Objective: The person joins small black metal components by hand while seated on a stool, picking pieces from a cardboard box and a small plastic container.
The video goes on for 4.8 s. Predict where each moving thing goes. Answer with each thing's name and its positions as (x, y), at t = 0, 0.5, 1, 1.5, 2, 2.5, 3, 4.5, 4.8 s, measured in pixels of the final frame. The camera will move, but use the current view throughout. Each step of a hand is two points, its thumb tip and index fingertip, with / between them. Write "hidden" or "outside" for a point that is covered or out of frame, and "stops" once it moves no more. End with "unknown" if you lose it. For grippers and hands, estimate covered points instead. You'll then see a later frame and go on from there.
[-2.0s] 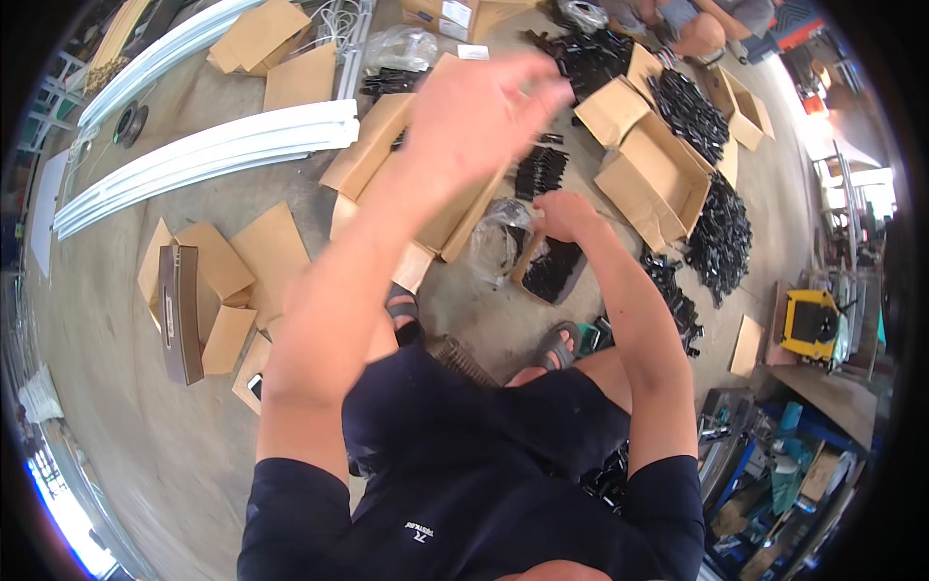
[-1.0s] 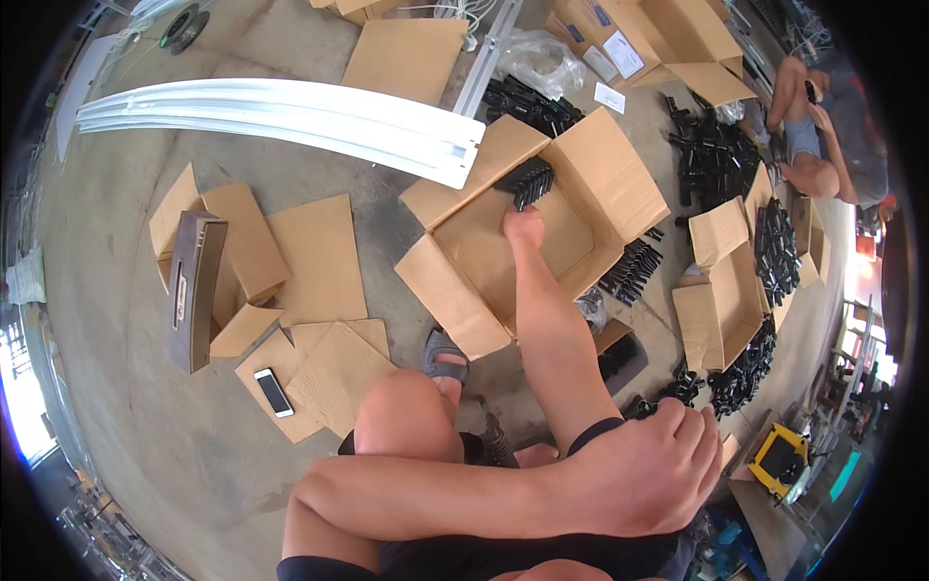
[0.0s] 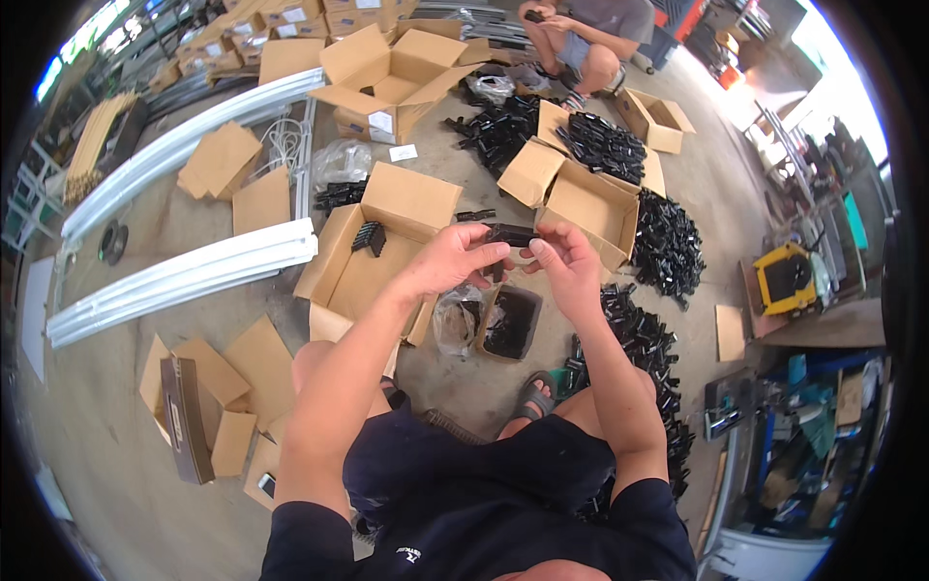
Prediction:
left hand: (507, 246)/(511, 249) (475, 230)/(498, 250) (509, 256)/(516, 249) (510, 260)/(512, 242) (522, 279)/(509, 236) (496, 266)/(486, 217) (486, 260)/(481, 204) (493, 282)/(498, 225) (492, 281)/(495, 225)
right hand: (535, 240)/(535, 235) (561, 254)/(563, 258) (551, 253)/(555, 256) (550, 255)/(549, 247) (527, 265)/(526, 253) (509, 301)/(509, 302) (499, 319)/(499, 315) (517, 272)/(504, 259) (519, 271)/(504, 258)

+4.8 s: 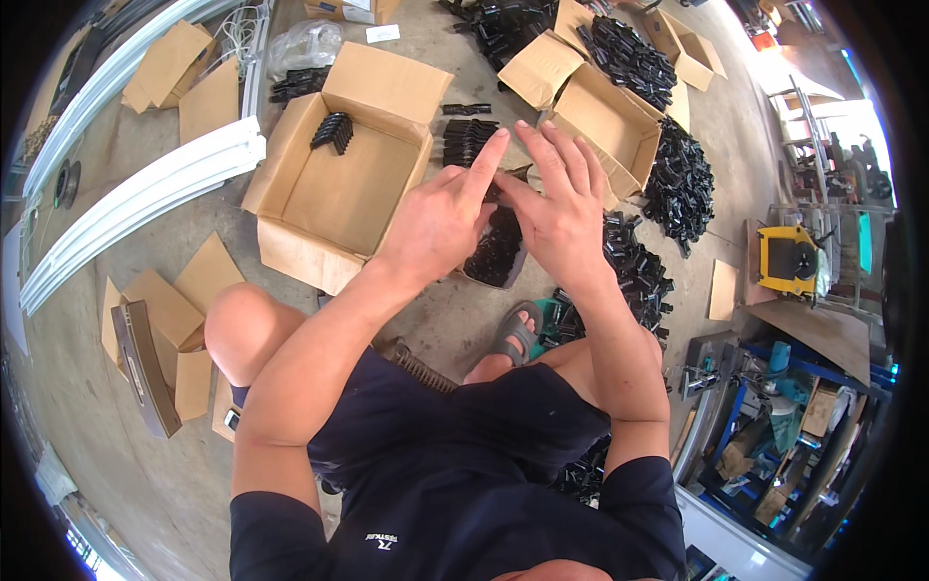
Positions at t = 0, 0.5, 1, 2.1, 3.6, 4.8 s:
black metal angled bracket pair: (508, 176) (504, 176) (507, 174) (511, 176) (380, 78) (478, 131)
left hand: (488, 209)/(502, 134) (483, 208)/(500, 133) (483, 209)/(502, 136) (489, 209)/(512, 138) (369, 95)/(366, 80) (453, 141)/(447, 131)
right hand: (527, 200)/(509, 180) (521, 198)/(509, 180) (518, 198)/(505, 184) (525, 200)/(517, 186) (430, 228)/(431, 228) (499, 153)/(496, 146)

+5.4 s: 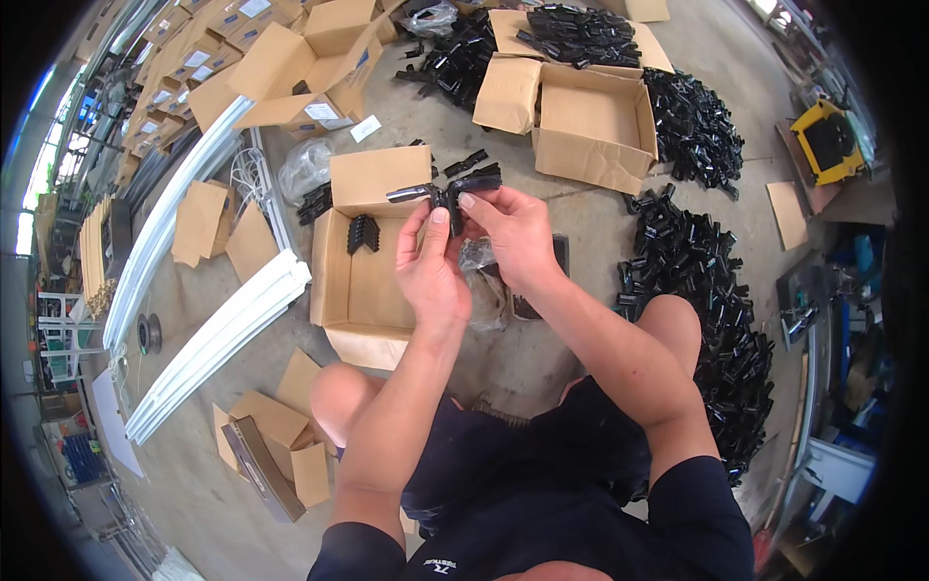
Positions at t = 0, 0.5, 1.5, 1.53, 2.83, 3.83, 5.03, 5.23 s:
black metal angled bracket pair: (447, 195) (441, 196) (447, 190) (447, 190) (447, 190) (418, 185) (351, 196) (365, 192)
left hand: (437, 215)/(430, 207) (437, 215)/(429, 205) (440, 212)/(433, 200) (440, 212)/(433, 200) (442, 212)/(433, 198) (412, 204)/(404, 193) (341, 222)/(343, 209) (358, 215)/(361, 205)
right hand: (466, 197)/(463, 200) (462, 197)/(459, 202) (468, 200)/(463, 193) (469, 200)/(463, 193) (469, 198)/(463, 199) (497, 171)/(491, 180) (464, 226)/(458, 223) (453, 203)/(450, 196)

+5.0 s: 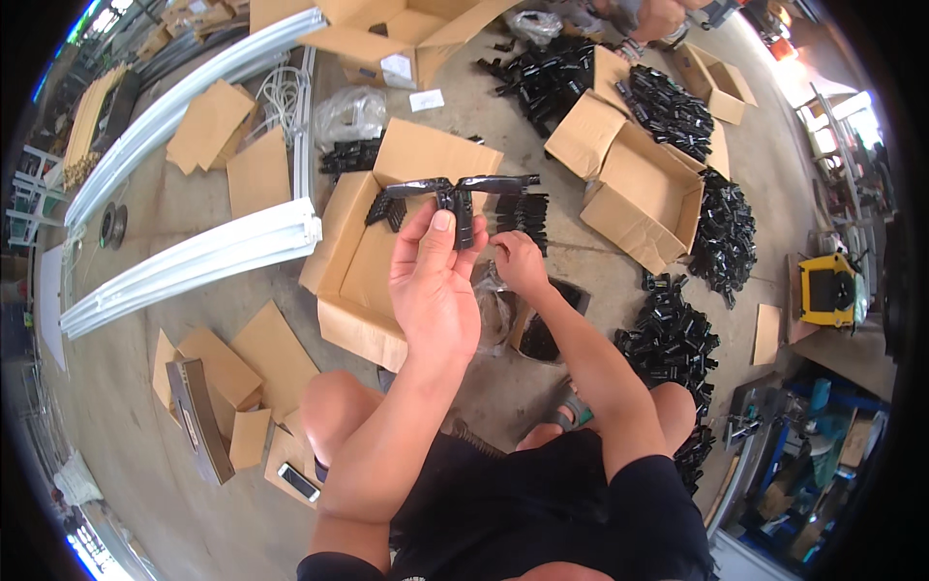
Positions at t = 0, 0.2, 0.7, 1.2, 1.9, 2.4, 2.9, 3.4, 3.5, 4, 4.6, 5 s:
black metal angled bracket pair: (457, 196) (473, 198) (556, 227) (557, 219) (552, 220) (553, 216) (557, 213) (567, 216) (568, 217) (564, 217) (559, 221) (540, 208)
left hand: (437, 222)/(437, 205) (459, 222)/(459, 209) (538, 251)/(527, 230) (542, 244)/(533, 222) (543, 244)/(532, 222) (545, 240)/(533, 219) (549, 235)/(540, 217) (554, 235)/(547, 216) (553, 234)/(546, 216) (552, 235)/(545, 216) (550, 238)/(542, 219) (510, 218)/(520, 209)
right hand: (503, 248)/(498, 242) (529, 236)/(526, 227) (580, 248)/(576, 234) (578, 234)/(573, 225) (577, 235)/(568, 235) (573, 232)/(566, 229) (579, 226)/(573, 227) (586, 227)/(580, 231) (585, 227)/(580, 229) (583, 227)/(575, 230) (581, 230)/(573, 229) (599, 238)/(604, 203)

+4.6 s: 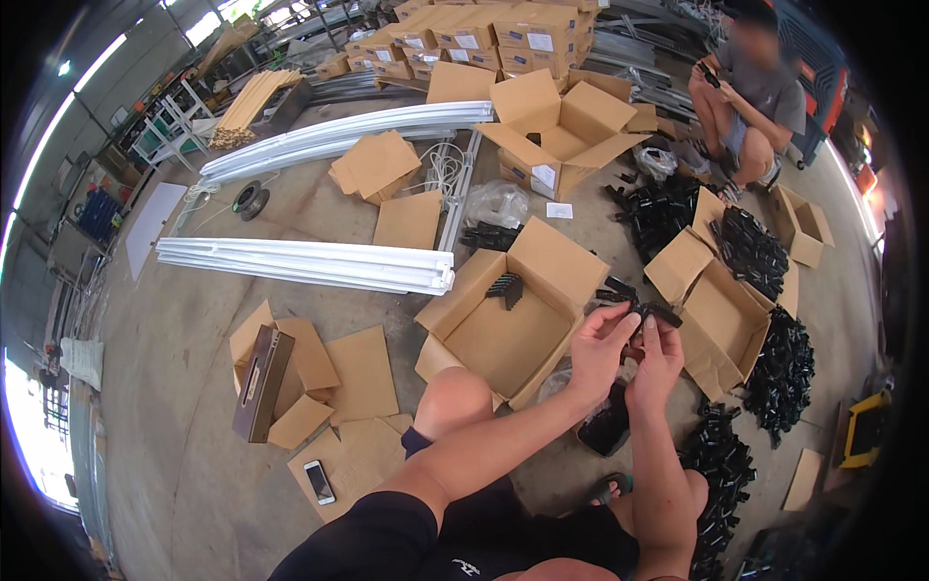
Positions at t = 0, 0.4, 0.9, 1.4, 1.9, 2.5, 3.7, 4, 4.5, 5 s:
black metal angled bracket pair: (642, 309) (630, 294) (627, 356) (641, 346) (616, 297) (576, 276) (580, 278) (587, 273) (638, 345) (644, 346)
left hand: (633, 319)/(630, 307) (609, 295)/(617, 293) (612, 343)/(634, 350) (634, 360)/(640, 334) (610, 304)/(609, 271) (565, 294)/(568, 270) (577, 277)/(576, 259) (587, 280)/(572, 256) (639, 357)/(639, 325) (641, 369)/(639, 316)
right hand: (655, 318)/(650, 318) (666, 324)/(675, 301) (648, 373)/(650, 341) (646, 365)/(658, 337) (635, 330)/(632, 329) (581, 362)/(581, 359) (572, 354)/(578, 361) (608, 329)/(604, 332) (666, 368)/(668, 348) (668, 373)/(672, 352)

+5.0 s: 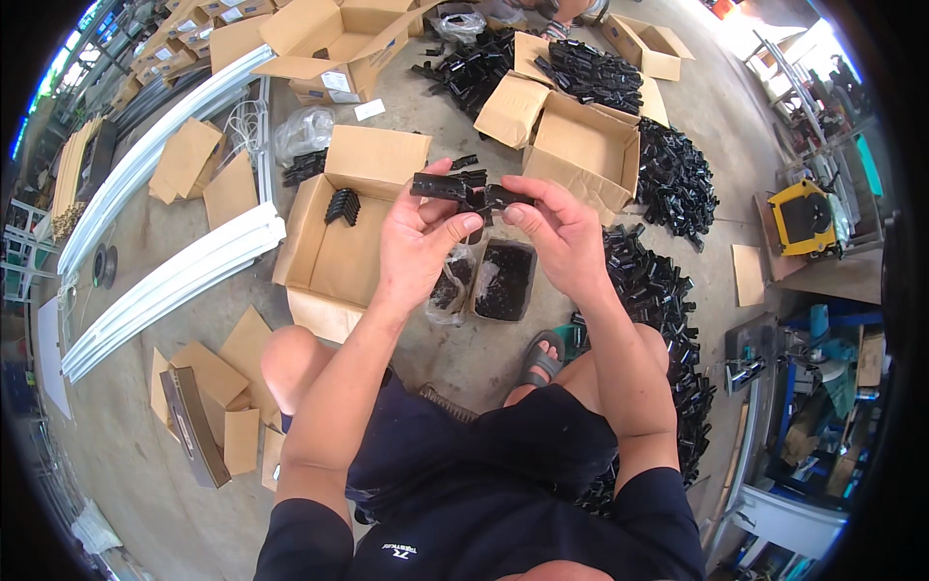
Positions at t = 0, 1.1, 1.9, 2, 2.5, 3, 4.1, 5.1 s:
black metal angled bracket pair: (470, 195) (385, 178) (380, 190) (380, 186) (373, 193) (398, 181) (491, 219) (495, 352)
black metal straight clamp piece: hidden hidden hidden hidden hidden (452, 176) (482, 206) (505, 338)
left hand: (477, 220)/(453, 166) (367, 184)/(369, 168) (343, 185)/(362, 170) (345, 182)/(367, 169) (321, 189)/(356, 173) (385, 179)/(391, 162) (486, 227)/(491, 192) (480, 350)/(531, 317)
right hand: (513, 212)/(508, 188) (482, 232)/(485, 232) (465, 229)/(464, 225) (467, 227)/(466, 223) (464, 240)/(464, 237) (460, 185)/(467, 178) (480, 247)/(497, 197) (539, 346)/(487, 301)

